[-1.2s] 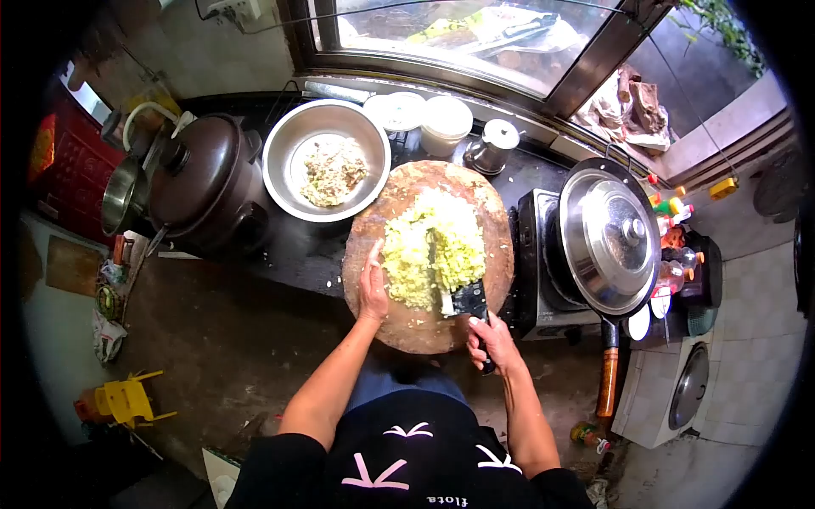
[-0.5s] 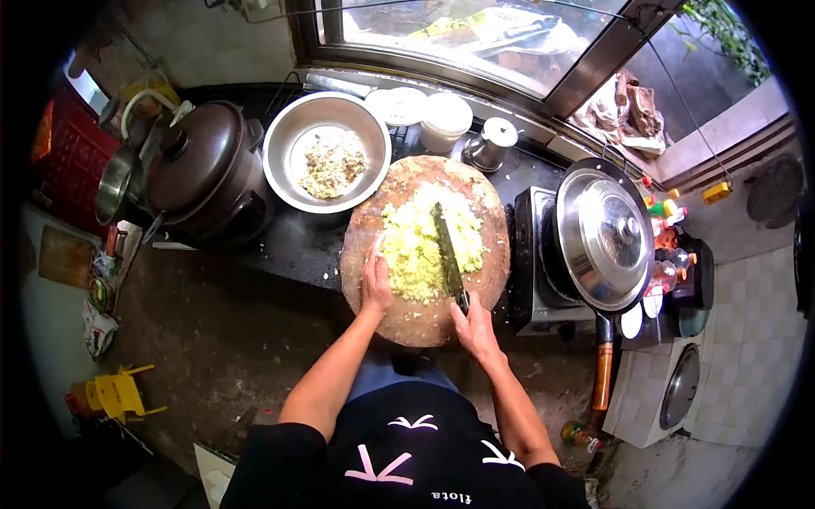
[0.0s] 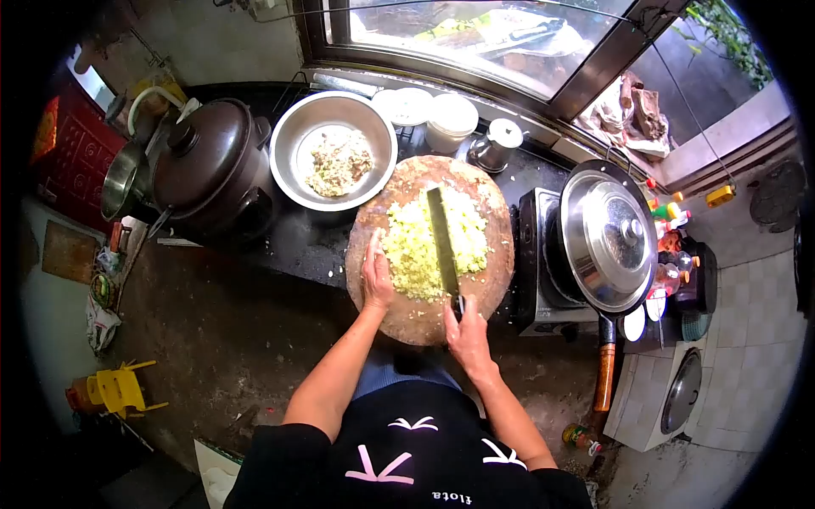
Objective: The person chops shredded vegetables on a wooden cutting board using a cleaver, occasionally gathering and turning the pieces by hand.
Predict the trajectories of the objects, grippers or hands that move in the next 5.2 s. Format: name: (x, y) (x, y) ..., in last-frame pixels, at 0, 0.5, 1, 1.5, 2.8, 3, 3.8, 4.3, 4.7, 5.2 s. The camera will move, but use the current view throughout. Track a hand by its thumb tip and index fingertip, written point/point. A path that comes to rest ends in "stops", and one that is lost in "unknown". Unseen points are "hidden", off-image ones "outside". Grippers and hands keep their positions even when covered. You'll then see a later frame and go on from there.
steel cleaver with dark handle: (443, 247) (434, 252) (450, 247) (458, 246) (407, 298) (424, 263) (460, 234) (436, 243) (423, 248) (390, 209)
left hand: (383, 254)/(382, 234) (376, 249)/(377, 230) (372, 245)/(374, 227) (382, 250)/(380, 230) (316, 310)/(330, 293) (323, 300)/(338, 285) (367, 283)/(384, 277) (412, 296)/(420, 293) (427, 294)/(426, 291) (384, 253)/(365, 256)
right hand: (447, 307)/(460, 305) (445, 317)/(459, 312) (461, 301)/(473, 298) (468, 297)/(479, 292) (463, 324)/(460, 317) (463, 303)/(465, 289) (468, 300)/(477, 288) (449, 299)/(460, 288) (429, 323)/(439, 292) (477, 291)/(485, 269)

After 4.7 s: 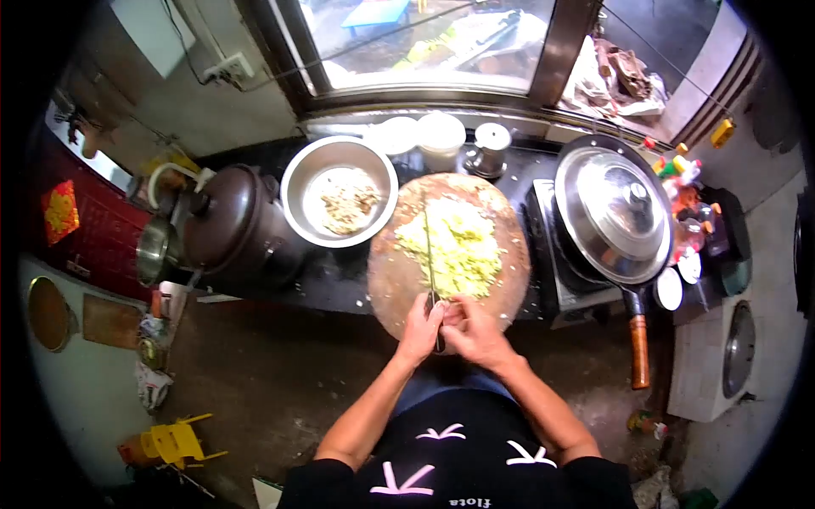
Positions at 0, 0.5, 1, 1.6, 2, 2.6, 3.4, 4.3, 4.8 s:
steel cleaver with dark handle: (429, 261) (396, 233) (420, 202) (440, 252) (450, 251) (454, 237) (476, 259) (494, 281) (479, 263)
left hand: (441, 302)/(441, 300) (398, 273)/(382, 279) (399, 234)/(387, 233) (411, 293)/(395, 288) (435, 290)/(421, 292) (438, 282)/(420, 286) (456, 299)/(437, 300) (469, 324)/(451, 323) (457, 308)/(438, 311)
right hand: (445, 328)/(450, 298) (491, 292)/(496, 269) (517, 249)/(517, 237) (476, 255)/(473, 241) (508, 302)/(507, 299) (502, 295)/(504, 292) (504, 307)/(509, 304) (512, 305)/(512, 300) (516, 289)/(515, 281)

